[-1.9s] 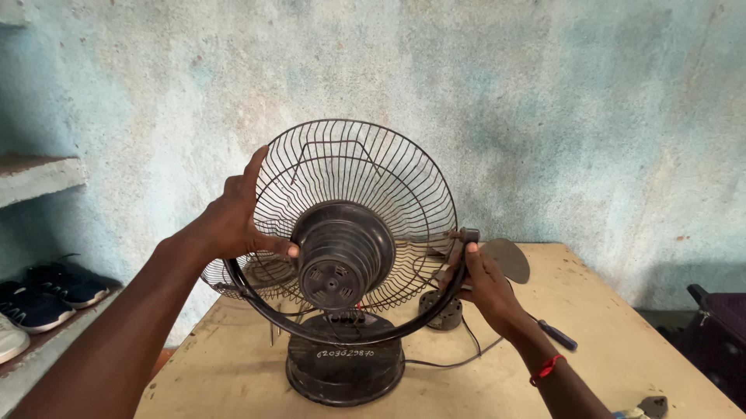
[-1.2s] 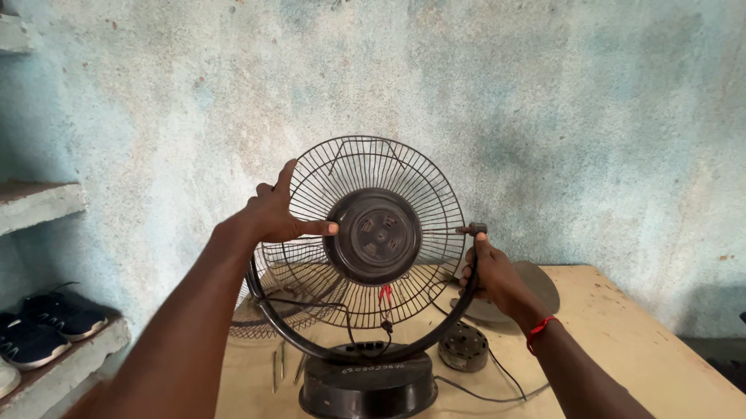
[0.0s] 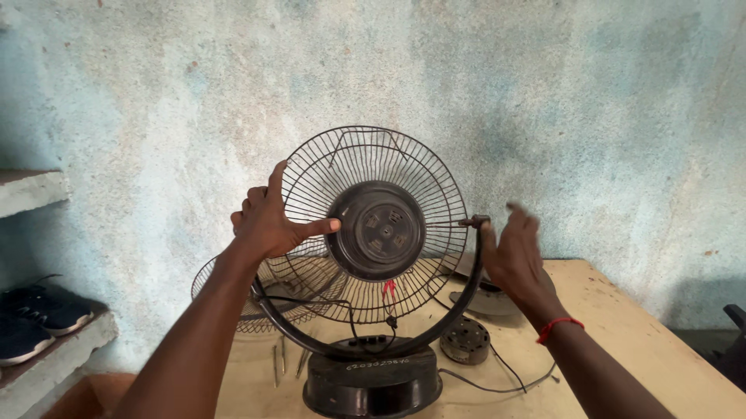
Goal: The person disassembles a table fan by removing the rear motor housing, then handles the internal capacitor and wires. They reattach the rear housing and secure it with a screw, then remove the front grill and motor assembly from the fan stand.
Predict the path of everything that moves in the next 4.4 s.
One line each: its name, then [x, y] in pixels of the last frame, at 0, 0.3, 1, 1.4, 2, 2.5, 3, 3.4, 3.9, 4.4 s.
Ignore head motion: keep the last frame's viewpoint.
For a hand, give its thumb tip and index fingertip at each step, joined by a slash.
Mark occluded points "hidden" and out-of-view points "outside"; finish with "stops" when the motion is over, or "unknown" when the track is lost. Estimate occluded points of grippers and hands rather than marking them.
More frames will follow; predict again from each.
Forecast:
black table fan with wire grille: [369, 262] [366, 262] [367, 264] [368, 265] [364, 263] [365, 262] [366, 268] [363, 272] stops
black plastic motor cover: [381, 230] [381, 230] [382, 239] [383, 238] [381, 238] [381, 238] [375, 264] [375, 277] stops
left hand: [338, 230]/[282, 164] [340, 236]/[280, 162] [347, 223]/[280, 161] [341, 249]/[281, 164] [347, 228]/[276, 166] [347, 242]/[277, 165] [335, 265]/[264, 175] [334, 277]/[263, 185] [336, 281]/[262, 186] [342, 289]/[265, 194]
right hand: [481, 219]/[510, 199] [390, 297]/[398, 200] [379, 288]/[396, 204] [380, 287]/[398, 206] [364, 274]/[411, 204] [363, 277]/[414, 210] [355, 313]/[401, 247] [357, 328]/[394, 268] [361, 330]/[393, 261] [364, 338]/[395, 263]

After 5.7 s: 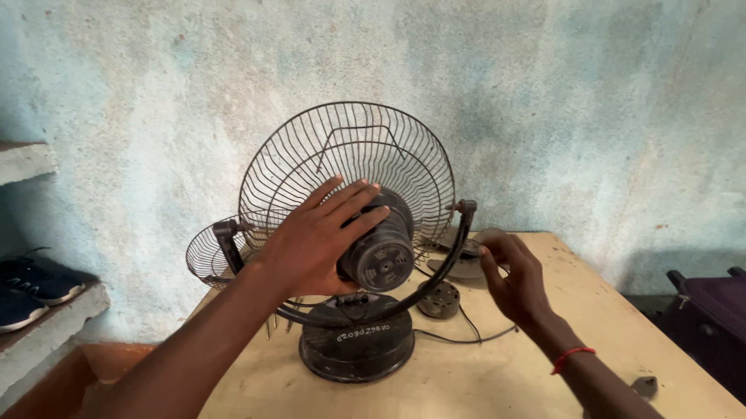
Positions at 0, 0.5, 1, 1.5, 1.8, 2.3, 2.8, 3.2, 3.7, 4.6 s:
small dark screw: [521, 329] [521, 329] [521, 329] [521, 329] [499, 313] [466, 288] [385, 272] [386, 272] [387, 272] hidden
right hand: [482, 251]/[485, 244] [547, 326]/[546, 323] [555, 334]/[550, 326] [532, 333]/[541, 339] [514, 330]/[517, 330] [470, 295]/[470, 283] [390, 277]/[395, 264] [393, 279]/[396, 268] [391, 277]/[391, 262] [389, 274]/[397, 272]

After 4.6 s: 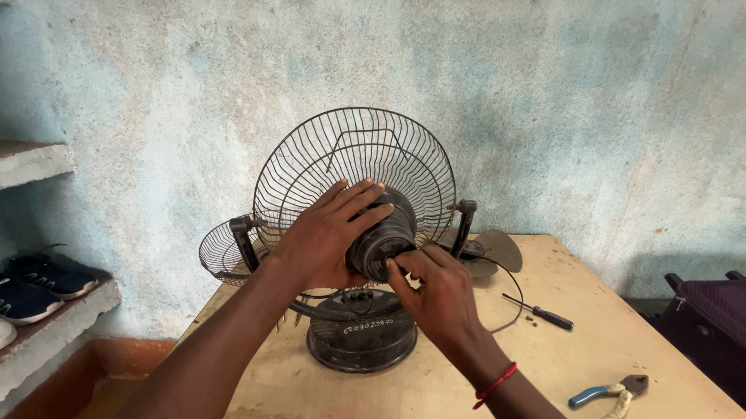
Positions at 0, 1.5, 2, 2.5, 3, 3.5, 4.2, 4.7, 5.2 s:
black plastic motor cover: [381, 235] [383, 236] [385, 240] [390, 248] [400, 267] [437, 337] [421, 355] [422, 357] [428, 355]
left hand: [364, 284]/[393, 205] [362, 285]/[394, 205] [367, 294]/[401, 214] [376, 309]/[408, 227] [393, 323]/[417, 256] [433, 370]/[457, 336] [423, 392]/[432, 347] [416, 400]/[429, 362] [381, 307]/[376, 276]
right hand: [392, 265]/[399, 263] [393, 271]/[397, 259] [393, 286]/[400, 272] [406, 297]/[412, 281] [416, 321]/[425, 307] [451, 383]/[463, 384] [450, 406]/[465, 402] [468, 405]/[470, 321] [457, 395]/[488, 314]

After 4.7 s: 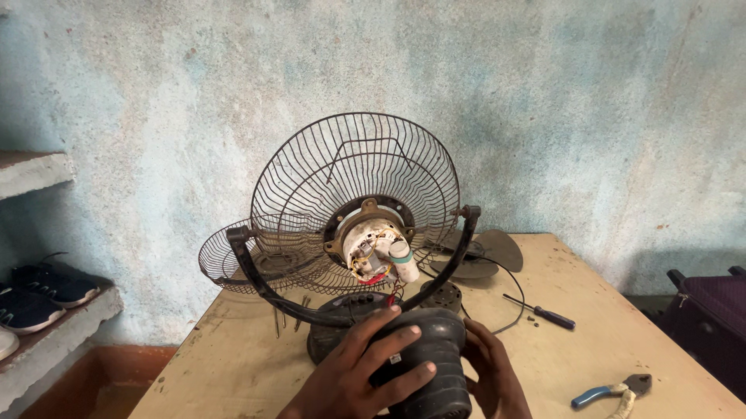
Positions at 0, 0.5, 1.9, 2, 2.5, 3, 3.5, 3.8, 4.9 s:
black plastic motor cover: [422, 361] [429, 358] [437, 339] [440, 338] [443, 340] [442, 341] [448, 341] [444, 341] [436, 341]
left hand: [416, 404]/[429, 365] [380, 311]/[374, 280] [396, 283]/[366, 262] [396, 281]/[366, 259] [381, 285]/[367, 219] [370, 286]/[371, 219] [355, 289]/[381, 221] [355, 289]/[382, 221] [364, 299]/[390, 216]
right hand: [468, 408]/[469, 323] [457, 398]/[487, 316] [445, 381]/[493, 295] [448, 380]/[496, 295] [456, 383]/[500, 305] [496, 330]/[498, 301] [462, 382]/[499, 305] [454, 386]/[498, 301] [448, 385]/[491, 298]

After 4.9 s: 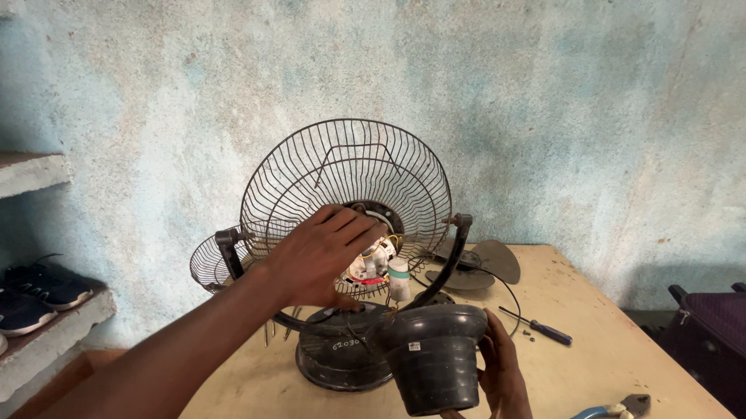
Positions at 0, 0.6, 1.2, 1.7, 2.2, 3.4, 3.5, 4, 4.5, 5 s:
black plastic motor cover: [430, 356] [453, 334] [459, 340] [478, 355] [480, 373] [490, 372] stops
white cylindrical capacitor with wires: [399, 277] [399, 277] [399, 277] [399, 277] [399, 277] [397, 289] [404, 287] [409, 320] [375, 348] [368, 358]
left hand: [356, 311]/[384, 226] [393, 317]/[400, 245] [402, 303]/[395, 255] [393, 300]/[391, 253] [392, 303]/[390, 255] [376, 305]/[384, 267] [383, 310]/[382, 267] [373, 316]/[370, 285] [388, 359]/[373, 324] [370, 336]/[364, 322]
right hand: [441, 402]/[488, 312] [467, 377]/[507, 313] [470, 379]/[511, 320] [502, 332]/[512, 348] [490, 338]/[514, 327] [405, 309]/[408, 282] [411, 306]/[410, 281] [417, 338]/[419, 309] [389, 358]/[398, 323] [381, 362]/[382, 324]

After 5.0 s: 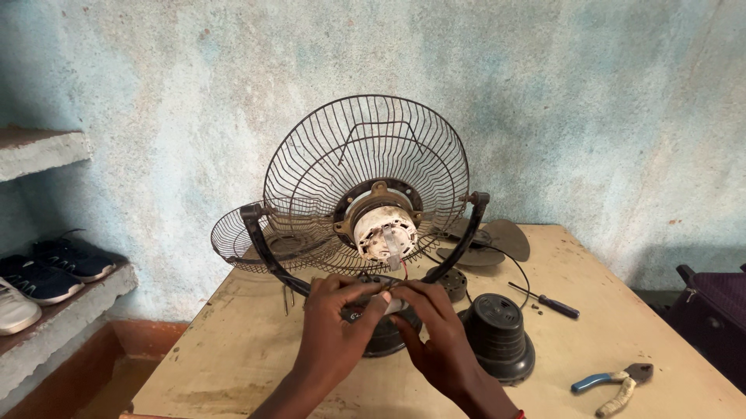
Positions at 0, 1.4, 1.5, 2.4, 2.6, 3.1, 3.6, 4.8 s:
white cylindrical capacitor with wires: [393, 304] [390, 324] [393, 323] [398, 316] [406, 318] [413, 324] [406, 323] [413, 333]
left hand: [386, 298]/[379, 287] [385, 315]/[388, 315] [385, 313]/[389, 311] [408, 328]/[399, 302] [409, 333]/[404, 305] [406, 320]/[411, 307] [405, 313]/[405, 309] [404, 327]/[409, 315]
right hand: [395, 324]/[396, 289] [393, 323]/[379, 318] [396, 319]/[382, 312] [411, 318]/[412, 306] [408, 320]/[409, 310] [415, 326]/[415, 306] [414, 323]/[412, 311] [420, 321]/[404, 322]

